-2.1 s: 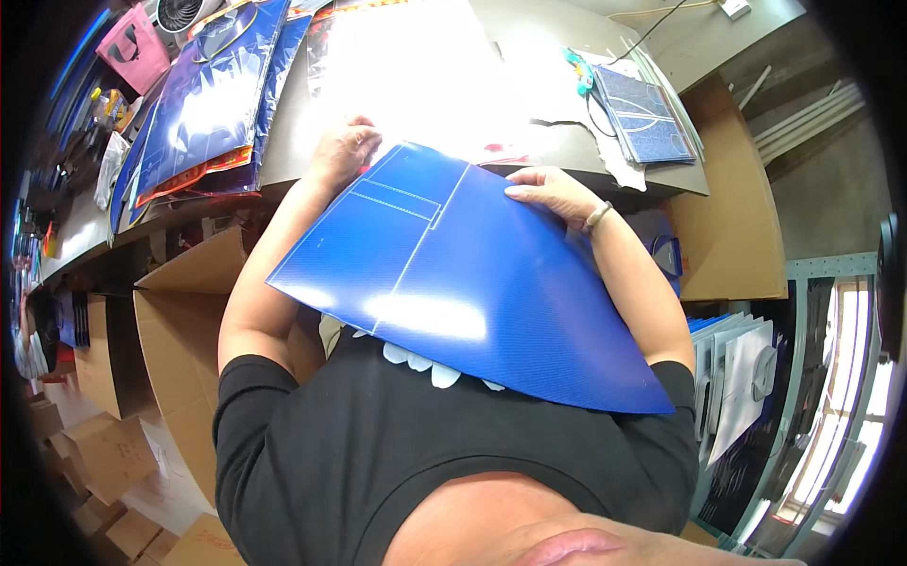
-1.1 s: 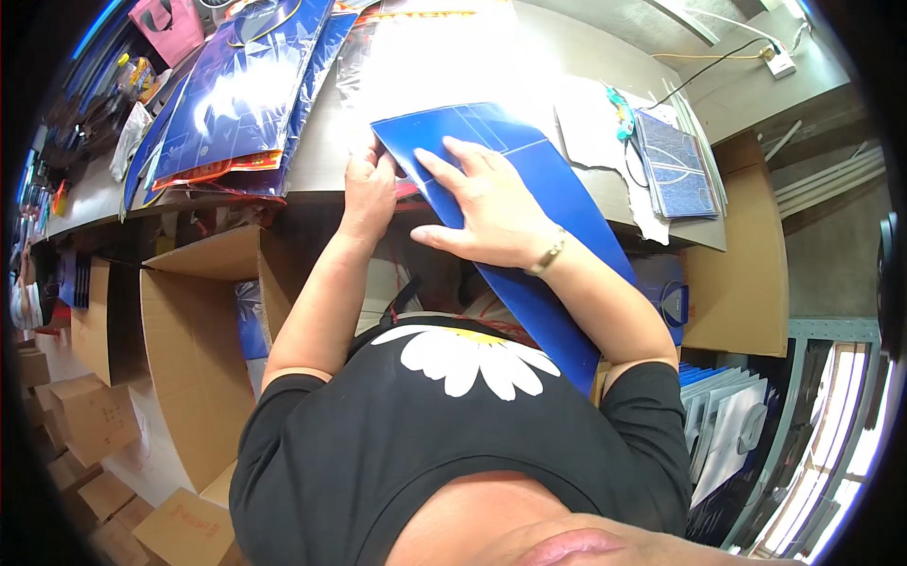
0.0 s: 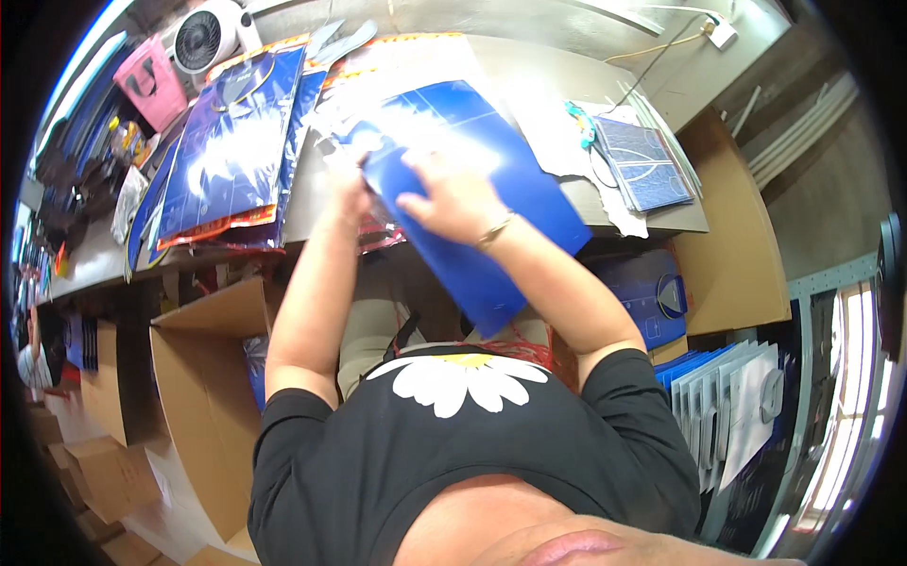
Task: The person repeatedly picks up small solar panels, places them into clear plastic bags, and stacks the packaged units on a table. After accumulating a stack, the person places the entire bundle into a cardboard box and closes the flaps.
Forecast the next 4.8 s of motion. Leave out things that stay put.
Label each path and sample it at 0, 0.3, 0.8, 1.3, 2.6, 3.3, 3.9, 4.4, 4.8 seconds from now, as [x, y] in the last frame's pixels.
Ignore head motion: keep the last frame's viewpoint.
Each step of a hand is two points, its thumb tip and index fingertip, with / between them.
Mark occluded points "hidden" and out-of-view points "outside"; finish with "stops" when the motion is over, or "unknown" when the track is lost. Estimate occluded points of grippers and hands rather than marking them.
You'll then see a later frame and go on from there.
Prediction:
large blue plastic folder: [468, 191] [452, 223] [446, 282] [447, 266] [444, 149] stops
clear bag with orange header: [411, 127] [439, 109] [442, 169] [448, 215] [438, 142] [437, 133] [441, 133] [441, 154] [445, 149]
small denim-print folder: [642, 163] [642, 163] [642, 163] [642, 163] [575, 179] [481, 268] [477, 217] [436, 136] [436, 136]
left hand: [361, 142]/[373, 136] [348, 133]/[369, 132] [353, 188]/[365, 190] [338, 230]/[366, 246] [417, 225]/[423, 195] [415, 179]/[417, 174] [437, 183]/[440, 182] [423, 215]/[427, 190] [428, 218]/[430, 189]
right hand: [415, 183]/[423, 150] [558, 100]/[544, 111] [530, 203]/[527, 222] [551, 224]/[526, 226] [586, 237]/[586, 233] [557, 313]/[539, 296] [521, 259]/[508, 266] [552, 226]/[546, 220] [544, 219]/[548, 215]

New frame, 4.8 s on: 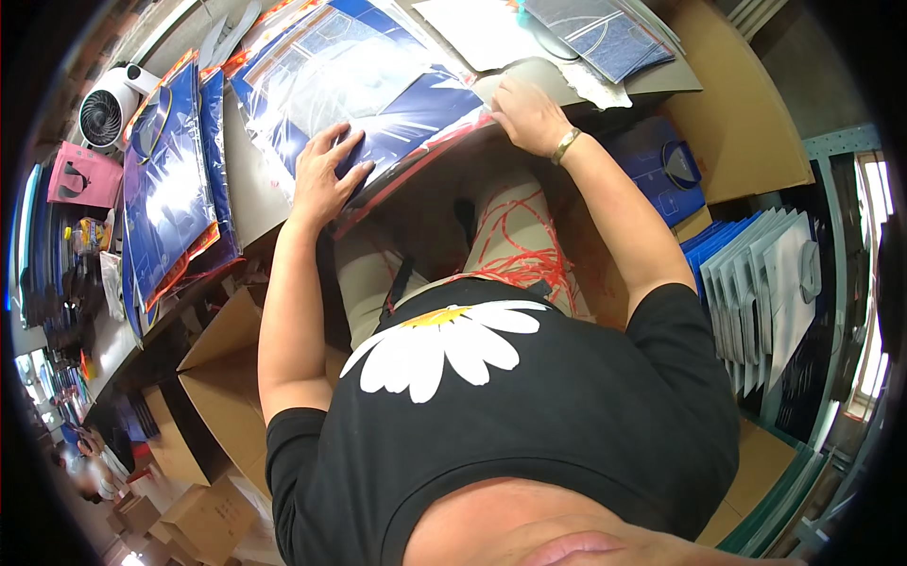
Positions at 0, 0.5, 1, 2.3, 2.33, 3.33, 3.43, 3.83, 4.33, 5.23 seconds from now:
large blue plastic folder: [354, 88] [354, 88] [354, 88] [354, 88] [354, 88] [394, 74] [348, 144] [301, 159] [141, 189] [150, 185]
clear bag with orange header: [354, 88] [348, 93] [353, 92] [343, 103] [343, 101] [389, 69] [341, 143] [301, 159] [141, 189] [150, 185]
small denim-print folder: [347, 74] [347, 74] [347, 74] [347, 74] [347, 74] [392, 40] [379, 124] [295, 181] [136, 179] [149, 179]
large blue plastic folder: [659, 170] [659, 170] [659, 170] [659, 170] [659, 170] [659, 170] [659, 170] [659, 170] [651, 178] [744, 187]
left hand: [366, 164]/[358, 134] [366, 164]/[356, 134] [367, 165]/[357, 135] [335, 222]/[336, 207] [336, 218]/[334, 206] [179, 199]/[167, 188] [141, 212]/[175, 174] [166, 264]/[159, 241] [122, 245]/[131, 242] [370, 109]/[360, 79]
right hand: [498, 116]/[500, 111] [502, 122]/[505, 113] [517, 162]/[520, 157] [520, 213]/[525, 194] [501, 209]/[505, 187] [565, 35]/[539, 38] [569, 38]/[545, 42] [565, 40]/[500, 43] [600, 195]/[618, 185] [759, 206]/[740, 209]

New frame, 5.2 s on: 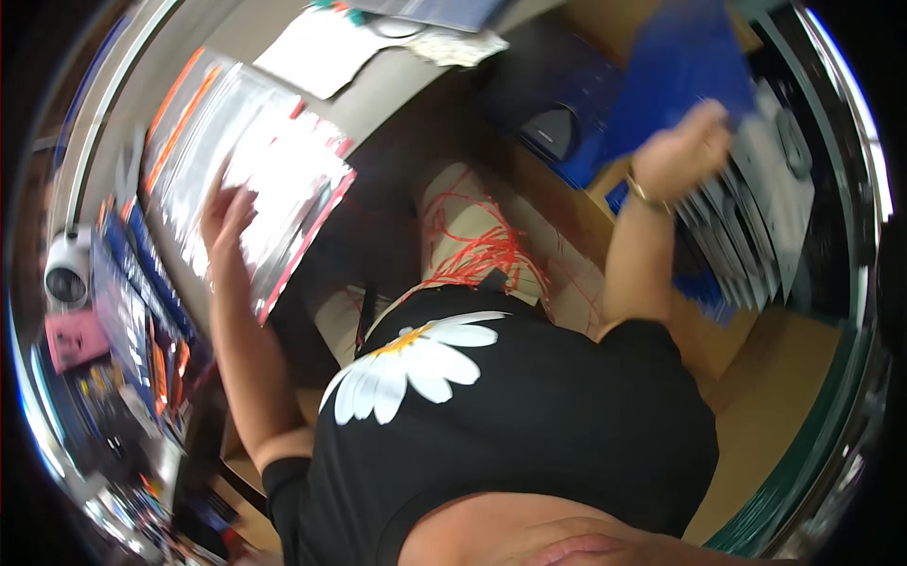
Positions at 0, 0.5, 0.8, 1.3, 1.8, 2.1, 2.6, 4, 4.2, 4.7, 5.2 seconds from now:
large blue plastic folder: [680, 85] [320, 73] [378, 155] [714, 144] [383, 238] [382, 290] [407, 279] [277, 190] [268, 189] [267, 169] [278, 145]
clear bag with orange header: [252, 177] [252, 177] [252, 177] [254, 154] [236, 158] [240, 152] [248, 143] [224, 176] stops
left hand: [244, 192]/[230, 163] [275, 154]/[262, 114] [284, 214]/[268, 174] [261, 199]/[251, 183] [253, 202]/[237, 192] [269, 217]/[269, 205] [238, 198]/[238, 188] [215, 255]/[181, 258] [210, 251]/[171, 258] [210, 239]/[177, 256] [214, 225]/[178, 240]
right hand: [705, 103]/[684, 114] [724, 157]/[605, 66] [505, 12]/outside outside [376, 122]/[371, 132] [347, 168]/[355, 170] [361, 164]/[378, 161] [256, 255]/[228, 250] [244, 233]/[217, 238] [237, 224]/[212, 224] [231, 206]/[211, 200]

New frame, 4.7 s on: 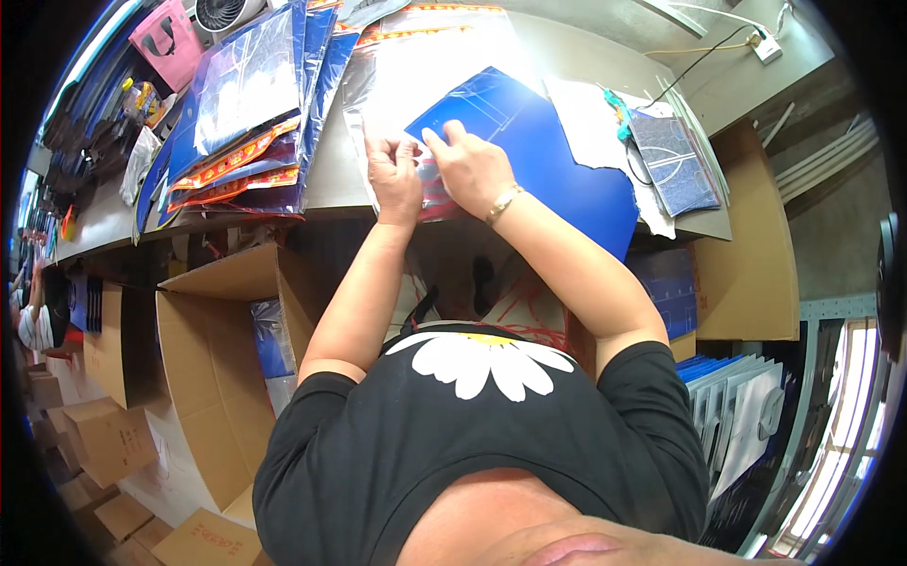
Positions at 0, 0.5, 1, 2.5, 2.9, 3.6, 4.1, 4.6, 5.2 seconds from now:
large blue plastic folder: [531, 163] [537, 154] [528, 131] [476, 257] [479, 215] [485, 127] [492, 118] stops
clear bag with orange header: [432, 106] [433, 102] [447, 96] [481, 172] [472, 196] [469, 128] [486, 117] [469, 106] [465, 97]
small denim-print folder: [673, 161] [673, 161] [673, 161] [673, 161] [673, 161] [673, 164] [674, 164] [557, 169] [539, 214]
left hand: [411, 139]/[367, 112] [418, 133]/[378, 105] [434, 106]/[383, 75] [350, 218]/[374, 228] [363, 293]/[374, 287] [408, 163]/[405, 143] [453, 199]/[463, 153] [450, 189]/[457, 162] [443, 151]/[445, 148]
right hand: [446, 158]/[428, 133] [446, 140]/[437, 117] [497, 131]/[468, 97] [553, 231]/[537, 231] [534, 297]/[516, 288] [663, 172]/[679, 172] [657, 180]/[662, 184] [576, 244]/[584, 239] [594, 273]/[581, 256]

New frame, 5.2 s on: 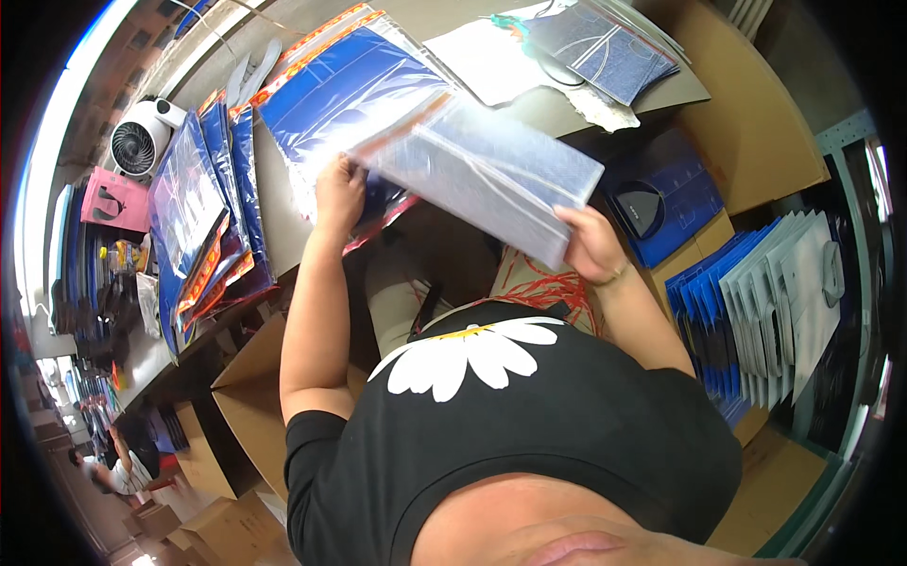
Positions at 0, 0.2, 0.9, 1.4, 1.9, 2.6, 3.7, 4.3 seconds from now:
large blue plastic folder: [351, 110] [351, 110] [351, 110] [351, 110] [351, 110] [351, 110] [378, 151] [369, 146]
clear bag with orange header: [351, 110] [370, 115] [367, 118] [378, 124] [379, 128] [374, 135] [382, 148] [372, 144]
small denim-print folder: [482, 173] [474, 238] [404, 117] [370, 123] [370, 123] [370, 123] [374, 140] [365, 141]
left hand: [364, 166]/[366, 161] [372, 153]/[374, 152] [381, 158]/[384, 150] [401, 200]/[390, 166] [402, 201]/[391, 165] [375, 249]/[378, 233] [368, 255]/[371, 243] [345, 241]/[343, 237]
right hand: [558, 206]/[539, 194] [570, 262]/[550, 255] [445, 157]/[444, 163] [519, 144]/[515, 142] [517, 162]/[518, 161] [544, 235]/[540, 223] [510, 162]/[505, 136] [478, 121]/[482, 120]

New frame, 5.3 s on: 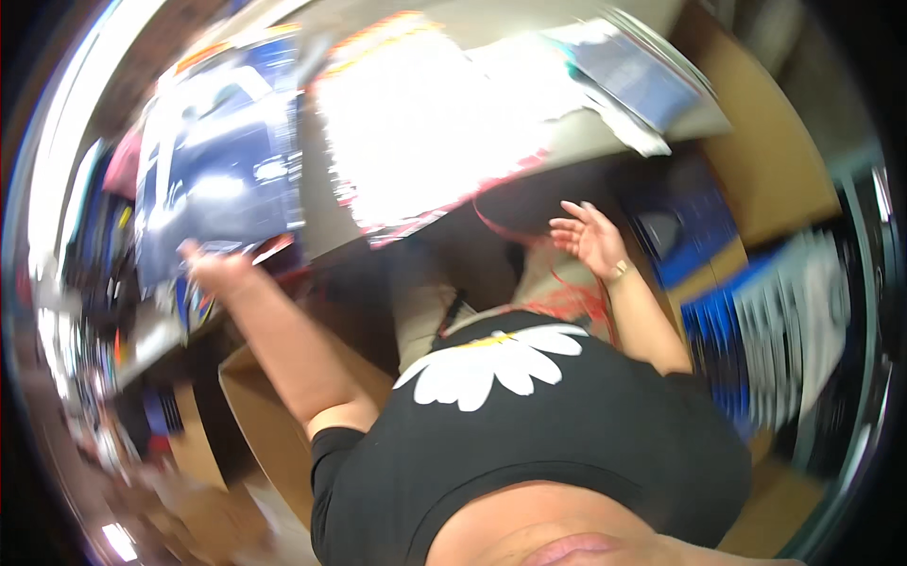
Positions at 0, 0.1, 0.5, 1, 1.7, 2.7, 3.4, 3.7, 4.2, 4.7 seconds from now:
large blue plastic folder: [224, 163] [213, 176] [227, 174] [224, 187] stops
clear bag with orange header: [224, 163] [214, 175] [229, 173] [224, 187] stops
large blue plastic folder: [680, 224] [680, 224] [682, 216] [653, 226] [626, 126] [515, 229] [531, 212] [516, 183] [516, 167] [522, 166]
clear bag with orange header: [418, 127] [418, 127] [418, 127] [418, 127] [418, 127] [388, 116] [395, 117] [379, 114] [376, 125] [377, 128]
left hand: [184, 240]/[199, 225] [191, 240]/[199, 228] [204, 235]/[221, 246] [496, 235]/[484, 165] [423, 153]/[413, 134] [426, 177]/[420, 167] [384, 205]/[383, 195] [366, 176]/[372, 170] [360, 173]/[349, 159] [394, 155]/[398, 157]
right hand: [569, 216]/[558, 212] [599, 262]/[605, 243] [641, 250]/[653, 234] [658, 284]/[660, 260] [732, 155]/[731, 125] [528, 170]/[517, 171] [557, 122]/[561, 125] [537, 124]/[552, 111] [440, 187]/[401, 168] [443, 173]/[406, 154]

